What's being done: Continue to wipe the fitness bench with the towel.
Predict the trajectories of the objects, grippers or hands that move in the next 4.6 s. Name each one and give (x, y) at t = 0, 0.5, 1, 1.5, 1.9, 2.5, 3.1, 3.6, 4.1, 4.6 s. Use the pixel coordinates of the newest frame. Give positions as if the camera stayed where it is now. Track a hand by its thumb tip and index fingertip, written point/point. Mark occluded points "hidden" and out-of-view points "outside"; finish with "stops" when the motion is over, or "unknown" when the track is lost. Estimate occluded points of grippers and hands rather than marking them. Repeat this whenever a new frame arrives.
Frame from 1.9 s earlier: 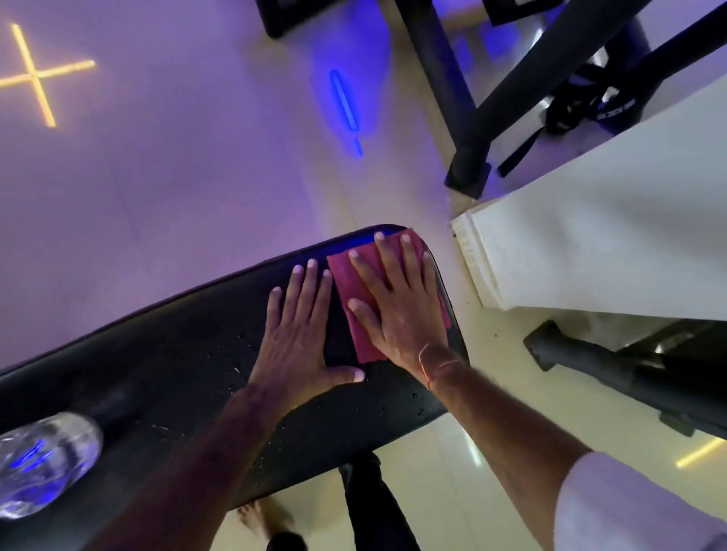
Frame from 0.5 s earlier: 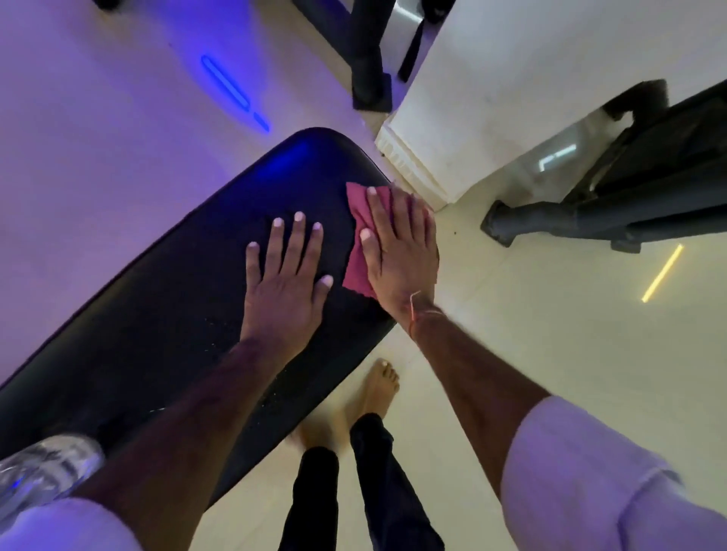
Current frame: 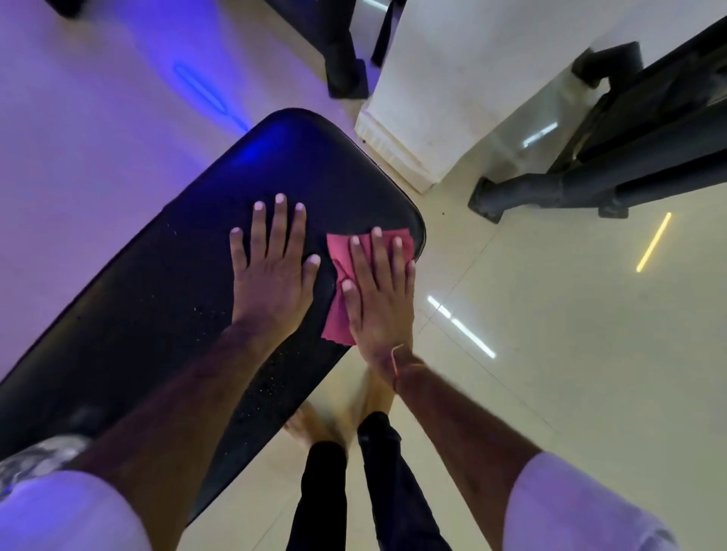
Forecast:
red towel: (367, 284) (378, 255) (365, 230) (292, 275) (251, 239) (263, 274) (241, 255) (251, 257) (264, 237) (205, 247)
left hand: (310, 252)/(292, 204) (308, 253)/(291, 206) (297, 258)/(288, 213) (224, 283)/(193, 244) (194, 293)/(155, 261) (189, 269)/(150, 258) (182, 262)/(168, 254) (254, 309)/(257, 300) (255, 338)/(154, 308) (248, 373)/(142, 348)
right hand: (350, 280)/(360, 240) (367, 242)/(385, 205) (349, 220)/(366, 181) (264, 277)/(259, 229) (221, 248)/(208, 201) (250, 292)/(218, 246) (227, 208)/(237, 201) (320, 221)/(296, 243) (227, 256)/(199, 216) (157, 265)/(125, 221)

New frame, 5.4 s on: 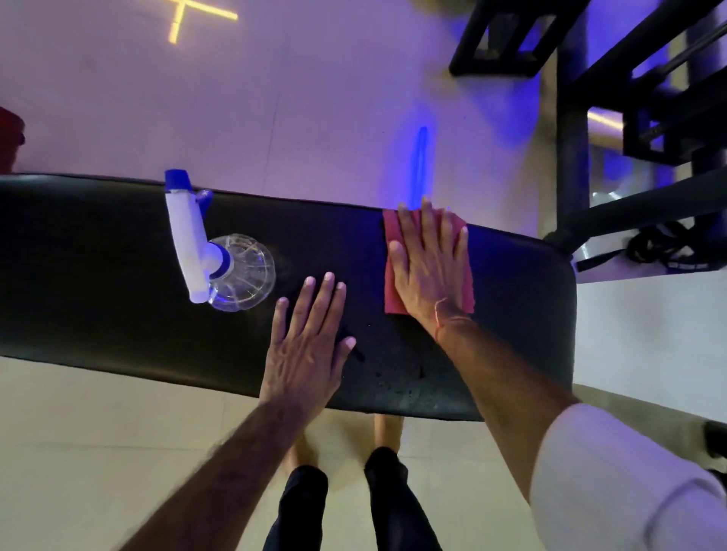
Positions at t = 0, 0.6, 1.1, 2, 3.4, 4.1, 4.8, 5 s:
red towel: (427, 261) (400, 296) (401, 298) (401, 292) (365, 312) (349, 288) (372, 341) (336, 356)
left hand: (348, 336)/(334, 285) (343, 332)/(329, 287) (339, 342)/(301, 310) (336, 353)/(302, 311) (314, 382)/(293, 336) (287, 374)/(258, 331) (269, 370)/(255, 324) (263, 371)/(259, 326)
right hand: (400, 241)/(409, 204) (365, 300)/(349, 258) (371, 316)/(343, 281) (368, 301)/(347, 261) (331, 326)/(334, 280) (318, 299)/(315, 254) (345, 341)/(350, 300) (309, 364)/(309, 321)

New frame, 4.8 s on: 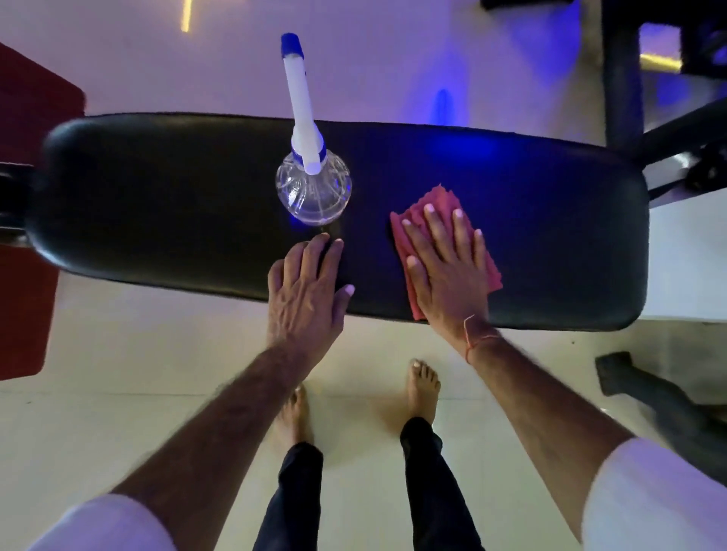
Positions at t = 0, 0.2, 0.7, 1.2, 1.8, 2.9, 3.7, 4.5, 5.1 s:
red towel: (443, 252) (409, 268) (455, 279) (459, 278) (491, 296) (458, 293) (371, 275) (402, 212) (406, 177)
left hand: (347, 284)/(331, 242) (343, 284)/(335, 242) (345, 289)/(341, 245) (405, 296)/(404, 249) (397, 295)/(402, 251) (376, 303)/(386, 258) (303, 285)/(294, 240) (338, 263)/(306, 238) (385, 256)/(353, 222)
right hand: (417, 254)/(418, 215) (384, 277)/(380, 237) (428, 279)/(437, 240) (429, 274)/(443, 236) (466, 301)/(482, 264) (432, 291)/(454, 260) (345, 290)/(347, 249) (369, 219)/(376, 175) (383, 197)/(359, 159)

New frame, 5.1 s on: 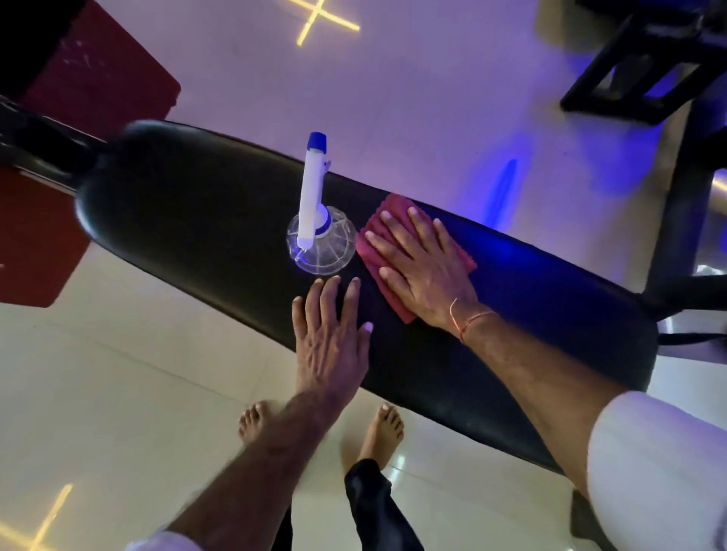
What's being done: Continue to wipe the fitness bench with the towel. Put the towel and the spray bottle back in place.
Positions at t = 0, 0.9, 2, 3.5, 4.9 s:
red towel: (412, 256) (408, 278) (365, 331) hidden hidden
left hand: (367, 322)/(349, 281) (366, 328)/(342, 282) (298, 287)/(273, 235) unknown
right hand: (385, 267)/(375, 226) (380, 293)/(371, 252) (338, 335)/(351, 296) unknown

